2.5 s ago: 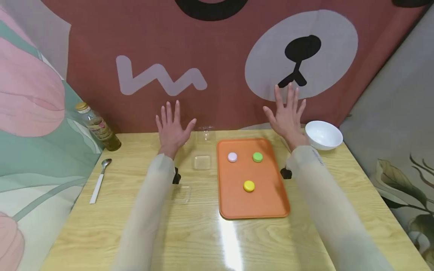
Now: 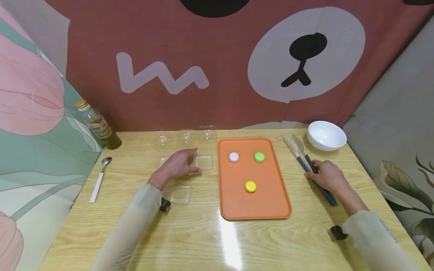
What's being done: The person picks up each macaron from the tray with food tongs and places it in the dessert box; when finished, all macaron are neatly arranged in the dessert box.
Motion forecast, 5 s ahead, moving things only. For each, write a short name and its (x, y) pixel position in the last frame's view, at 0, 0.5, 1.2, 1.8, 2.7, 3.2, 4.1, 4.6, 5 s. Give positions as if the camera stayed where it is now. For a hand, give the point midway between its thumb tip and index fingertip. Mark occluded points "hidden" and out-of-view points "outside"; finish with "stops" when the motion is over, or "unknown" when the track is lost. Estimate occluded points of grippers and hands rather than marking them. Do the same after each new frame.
blue-handled food tongs: (307, 162) (306, 161) (309, 158) (309, 156) (302, 154) (291, 158) (286, 167) stops
right hand: (312, 168) (312, 168) (319, 164) (319, 163) (312, 163) (305, 165) (299, 173) stops

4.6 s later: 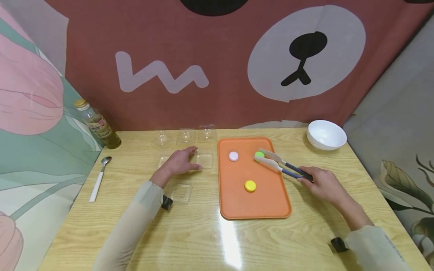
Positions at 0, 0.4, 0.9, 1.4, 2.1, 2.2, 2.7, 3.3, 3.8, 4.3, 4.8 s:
blue-handled food tongs: (286, 168) (286, 168) (286, 166) (279, 159) (265, 153) (263, 152) (252, 152) (242, 153) (238, 156) (232, 158) (230, 159)
green macaron: (259, 156) (259, 155) (259, 153) (251, 147) (238, 143) (237, 142) (225, 144) (216, 147) (212, 151) (206, 155) (205, 157)
right hand: (301, 175) (301, 175) (301, 172) (293, 166) (280, 158) (278, 157) (267, 156) (258, 156) (252, 159) (246, 161) (243, 161)

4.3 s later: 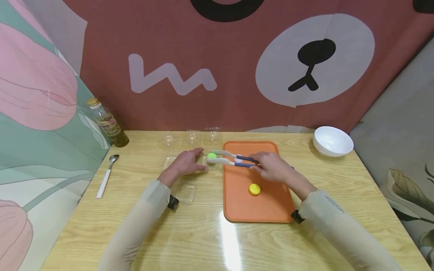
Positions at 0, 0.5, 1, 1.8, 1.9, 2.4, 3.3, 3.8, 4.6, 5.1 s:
blue-handled food tongs: (237, 160) (235, 162) (236, 162) (241, 158) (243, 156) (250, 153) (261, 158) (263, 160) (264, 163) (263, 166)
left hand: (207, 158) (207, 158) (208, 159) (208, 159) (208, 159) (207, 158) (186, 153) (173, 157) stops
right hand: (251, 164) (248, 164) (249, 164) (255, 161) (257, 160) (264, 158) (276, 163) (278, 165) (278, 167) (278, 170)

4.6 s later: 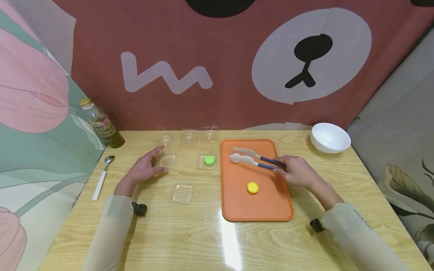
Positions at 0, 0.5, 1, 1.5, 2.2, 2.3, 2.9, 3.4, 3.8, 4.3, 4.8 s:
blue-handled food tongs: (261, 162) (261, 164) (261, 164) (262, 164) (259, 157) (257, 156) (240, 152) (231, 152) (220, 153) (208, 155) (202, 157)
pale pink macaron: (236, 157) (236, 157) (236, 157) (237, 156) (233, 149) (230, 147) (214, 145) (205, 145) (193, 149) (182, 153) (177, 157)
clear square dessert box base: (167, 161) (170, 161) (175, 160) stops
right hand: (276, 166) (275, 168) (276, 168) (277, 167) (274, 161) (271, 160) (255, 155) (244, 154) (234, 156) (220, 158) (215, 160)

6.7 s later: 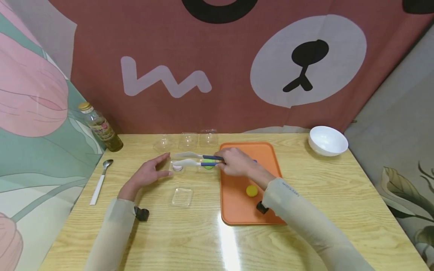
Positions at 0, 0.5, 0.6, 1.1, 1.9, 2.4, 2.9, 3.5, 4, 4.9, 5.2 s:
blue-handled food tongs: (203, 160) (217, 155) (221, 154) (251, 157) (273, 163) (279, 177) (283, 188) (282, 193) (281, 196) (283, 194) (281, 188)
yellow macaron: (252, 191) (252, 191) (252, 191) (252, 191) (252, 191) (252, 191) (252, 191) (252, 191) (252, 191) (252, 185) (250, 179)
clear square dessert box base: (182, 197) (182, 197) (182, 197) (182, 197) (184, 196) (186, 191) (187, 189) stops
left hand: (172, 162) (165, 163) (163, 165) (168, 187) (185, 190) (186, 187) stops
right hand: (216, 162) (231, 159) (235, 158) (265, 160) (288, 169) (294, 182) (299, 192) (298, 197) (298, 201) (299, 199) (297, 193)

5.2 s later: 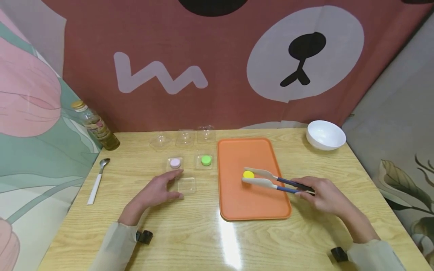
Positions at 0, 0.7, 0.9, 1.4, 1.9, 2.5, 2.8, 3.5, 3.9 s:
blue-handled food tongs: (279, 184) (256, 172) (248, 170) (235, 166) (225, 168) (219, 172) (219, 175) stops
yellow macaron: (248, 175) (225, 168) (217, 167) (205, 165) (194, 170) (190, 175) (190, 178) (188, 181) (189, 183)
right hand: (296, 188) (273, 175) (264, 172) (250, 168) (240, 168) (234, 173) (233, 174) (230, 176) (230, 178)

